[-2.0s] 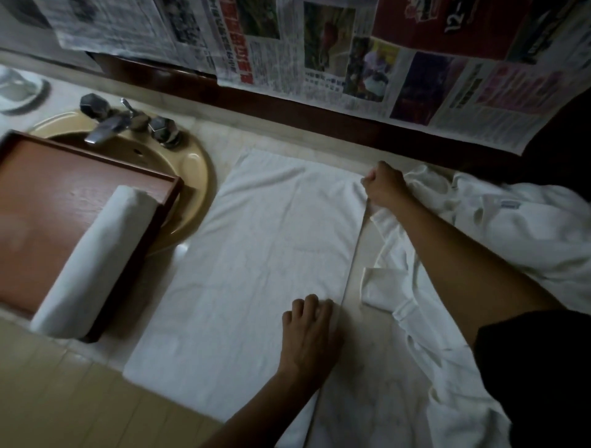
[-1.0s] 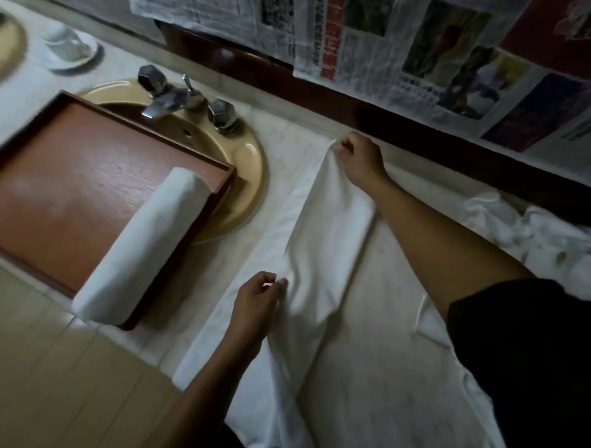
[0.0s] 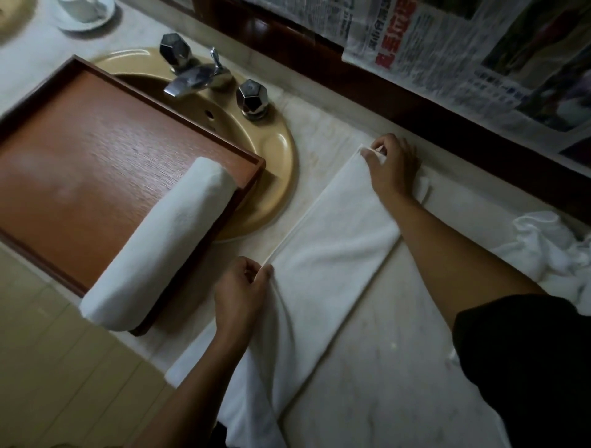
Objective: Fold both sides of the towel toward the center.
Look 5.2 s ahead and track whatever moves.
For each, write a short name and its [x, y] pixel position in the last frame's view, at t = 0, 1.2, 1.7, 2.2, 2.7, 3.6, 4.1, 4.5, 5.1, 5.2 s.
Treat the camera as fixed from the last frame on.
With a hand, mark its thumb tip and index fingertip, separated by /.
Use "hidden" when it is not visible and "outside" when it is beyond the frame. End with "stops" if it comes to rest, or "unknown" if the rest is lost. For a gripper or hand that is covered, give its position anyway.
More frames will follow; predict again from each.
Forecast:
white hand towel: [312, 282] [302, 292] [295, 301] [271, 319] [271, 310] [293, 311] [305, 312] [315, 304] [330, 285] [330, 285]
left hand: [267, 264]/[263, 274] [242, 286]/[238, 300] [196, 372]/[191, 378] [148, 369]/[150, 375] [148, 386]/[139, 390] [205, 357]/[196, 360] [247, 378]/[251, 344] [285, 331]/[299, 304] [316, 311]/[323, 273] [316, 311]/[322, 273]
right hand: [364, 152]/[374, 154] [336, 208]/[335, 188] [276, 289]/[279, 254] [278, 284]/[277, 250] [225, 380]/[234, 335] [296, 365]/[307, 377] [299, 359]/[311, 324] [331, 257]/[342, 228] [338, 166]/[350, 143] [334, 183]/[347, 155]

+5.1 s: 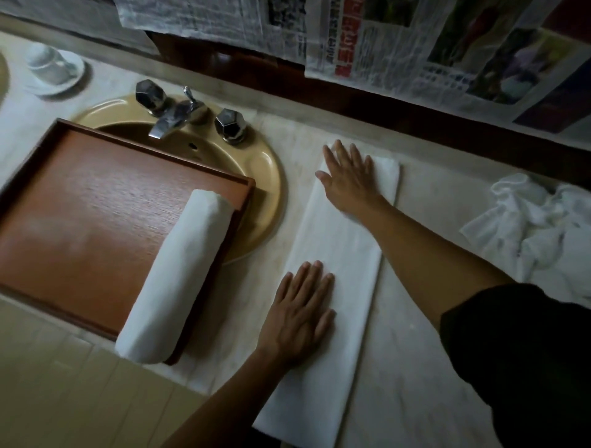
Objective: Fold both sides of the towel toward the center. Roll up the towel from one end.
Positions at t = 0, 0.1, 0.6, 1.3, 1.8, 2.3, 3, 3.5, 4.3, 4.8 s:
white hand towel: [337, 282] [337, 281] [329, 272] [325, 275] [335, 255] [334, 259] [326, 279] [326, 292] [330, 306] [333, 296]
left hand: [330, 308]/[329, 271] [329, 308]/[328, 272] [331, 329]/[332, 293] [331, 328]/[332, 291] [327, 356]/[326, 311] [329, 354]/[332, 313] [262, 349]/[254, 351] [263, 367]/[251, 359] [263, 411]/[269, 362] [307, 365]/[316, 318]
right hand: [322, 171]/[328, 147] [321, 187]/[328, 160] [338, 183]/[341, 161] [323, 247]/[325, 223] [313, 267]/[305, 243] [337, 213]/[344, 186] [325, 380]/[339, 382] [332, 396]/[346, 395] [318, 432]/[350, 390] [318, 364]/[334, 327]

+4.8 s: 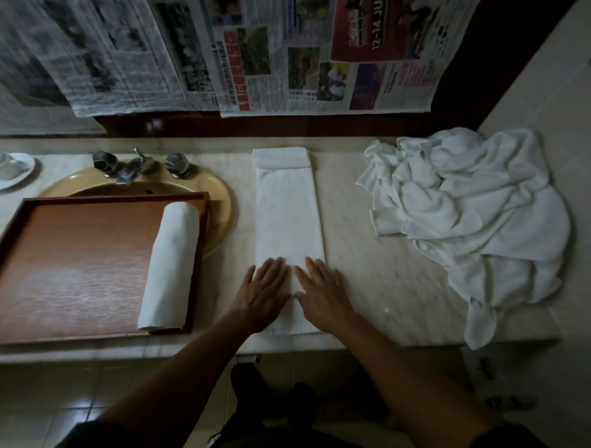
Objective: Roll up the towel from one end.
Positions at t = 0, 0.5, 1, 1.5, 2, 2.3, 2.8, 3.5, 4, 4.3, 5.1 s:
white hand towel: [289, 240] [289, 244] [288, 253] [287, 250] [288, 250] [287, 248] [287, 248] [287, 246] [287, 246] [286, 245] [286, 250]
left hand: [288, 290]/[284, 262] [277, 347]/[281, 325] [256, 355]/[271, 346] [258, 337]/[259, 332] [259, 329]/[261, 325] [271, 341]/[273, 324] [259, 346]/[270, 335] [260, 322]/[259, 322] [267, 324]/[263, 311] [271, 331]/[278, 313] [269, 319]/[260, 319]
right hand: [297, 292]/[299, 264] [311, 349]/[307, 322] [325, 350]/[315, 343] [322, 330]/[320, 327] [299, 346]/[286, 335] [297, 348]/[286, 330] [309, 338]/[295, 328] [313, 317]/[310, 316] [306, 336]/[295, 323] [311, 326]/[297, 313] [305, 345]/[292, 322]

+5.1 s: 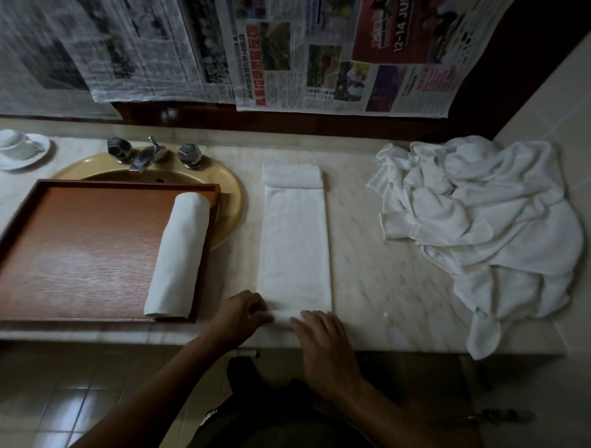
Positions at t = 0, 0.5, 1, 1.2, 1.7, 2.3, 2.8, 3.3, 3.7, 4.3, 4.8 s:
white hand towel: [295, 247] [294, 245] [294, 256] [294, 254] [294, 251] [294, 252] [294, 248] [297, 253] [299, 264] [299, 259] [298, 256]
left hand: [273, 315]/[264, 314] [266, 338]/[277, 296] [267, 321]/[271, 315] [267, 311]/[268, 310] [270, 306]/[265, 305] [277, 320]/[280, 309] [279, 288]/[272, 292] [270, 329]/[282, 298] [275, 322]/[275, 307] [274, 300]/[270, 286] [279, 313]/[284, 283]
right hand: [308, 343]/[296, 319] [313, 325]/[305, 302] [315, 329]/[306, 316] [314, 323]/[307, 313] [307, 342]/[300, 314] [306, 314]/[299, 293] [310, 319]/[300, 298] [313, 310]/[306, 294] [313, 319]/[317, 314] [310, 335]/[303, 302] [318, 316]/[302, 287]

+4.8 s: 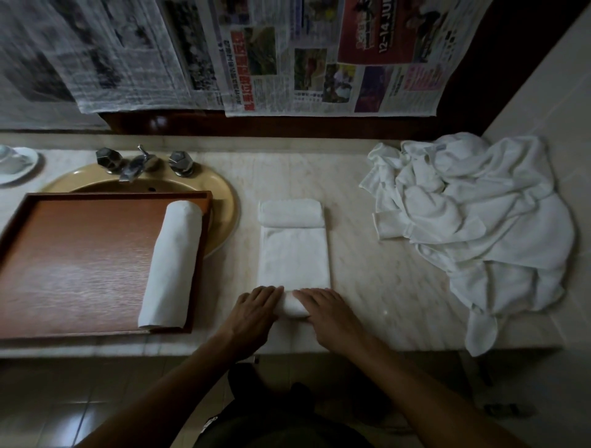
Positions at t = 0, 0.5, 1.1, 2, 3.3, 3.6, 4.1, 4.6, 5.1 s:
white hand towel: [293, 260] [291, 277] [290, 270] [290, 269] [284, 256] [283, 266] [283, 263] [283, 254] [282, 253]
left hand: [276, 318]/[279, 288] [267, 317]/[265, 313] [286, 324]/[281, 295] [265, 341]/[271, 314] [271, 328]/[273, 300] [259, 339]/[260, 307] [254, 311]/[249, 299] [276, 328]/[270, 292] [264, 309]/[268, 272]
right hand: [315, 320]/[298, 291] [308, 319]/[308, 306] [316, 324]/[300, 298] [307, 194]/[315, 194] [299, 335]/[293, 298] [306, 342]/[305, 311] [310, 301]/[310, 294] [296, 322]/[289, 288] [302, 307]/[292, 273]

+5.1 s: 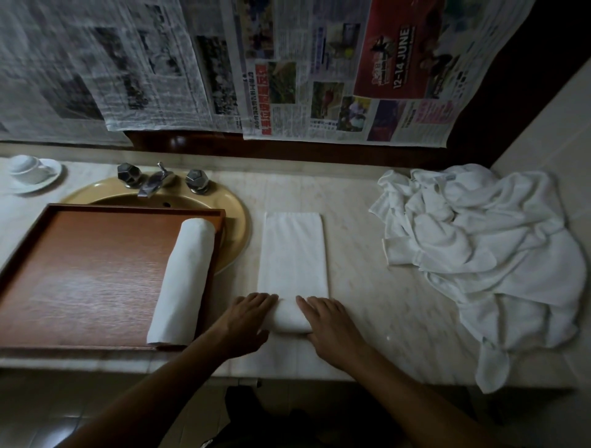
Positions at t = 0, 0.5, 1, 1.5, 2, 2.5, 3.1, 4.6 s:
white hand towel: [292, 275] [293, 297] [295, 290] [294, 283] [292, 314] [293, 312] [292, 306] [294, 326]
left hand: [272, 331]/[276, 294] [274, 350]/[269, 327] [272, 322]/[265, 322] [283, 336]/[283, 295] [273, 365]/[270, 326] [277, 345]/[272, 315] [275, 324]/[259, 336] [268, 313]/[263, 321]
right hand: [309, 332]/[301, 296] [308, 351]/[311, 331] [304, 352]/[296, 326] [312, 332]/[296, 290] [302, 367]/[304, 327] [303, 342]/[306, 325] [304, 360]/[291, 331] [298, 365]/[299, 319]

